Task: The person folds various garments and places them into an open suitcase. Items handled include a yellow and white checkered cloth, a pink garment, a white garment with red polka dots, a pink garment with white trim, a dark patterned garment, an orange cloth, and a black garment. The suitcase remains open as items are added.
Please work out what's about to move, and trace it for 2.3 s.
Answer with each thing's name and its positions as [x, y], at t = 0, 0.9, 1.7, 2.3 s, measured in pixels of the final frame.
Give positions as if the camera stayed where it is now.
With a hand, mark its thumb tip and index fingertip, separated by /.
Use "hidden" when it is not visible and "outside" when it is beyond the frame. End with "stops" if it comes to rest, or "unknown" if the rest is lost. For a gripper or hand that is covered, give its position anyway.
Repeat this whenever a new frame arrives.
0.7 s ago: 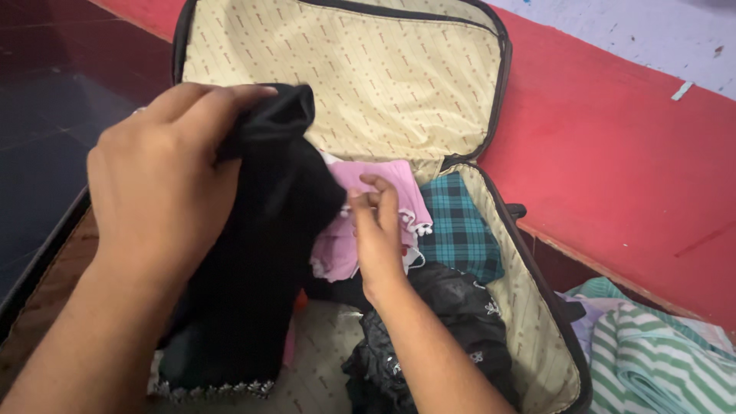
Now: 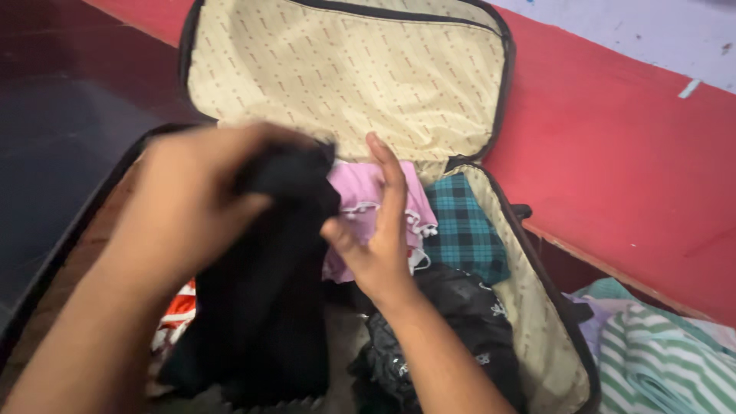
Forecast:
black garment with beaded trim: [267, 276] [377, 250] [407, 239] [263, 185]
left hand: [272, 192]/[305, 129] [312, 321]/[329, 301] [310, 297]/[320, 281] [95, 152]/[146, 113]
right hand: [330, 221]/[376, 164] [448, 164]/[408, 159] [507, 187]/[475, 161] [441, 168]/[437, 155]

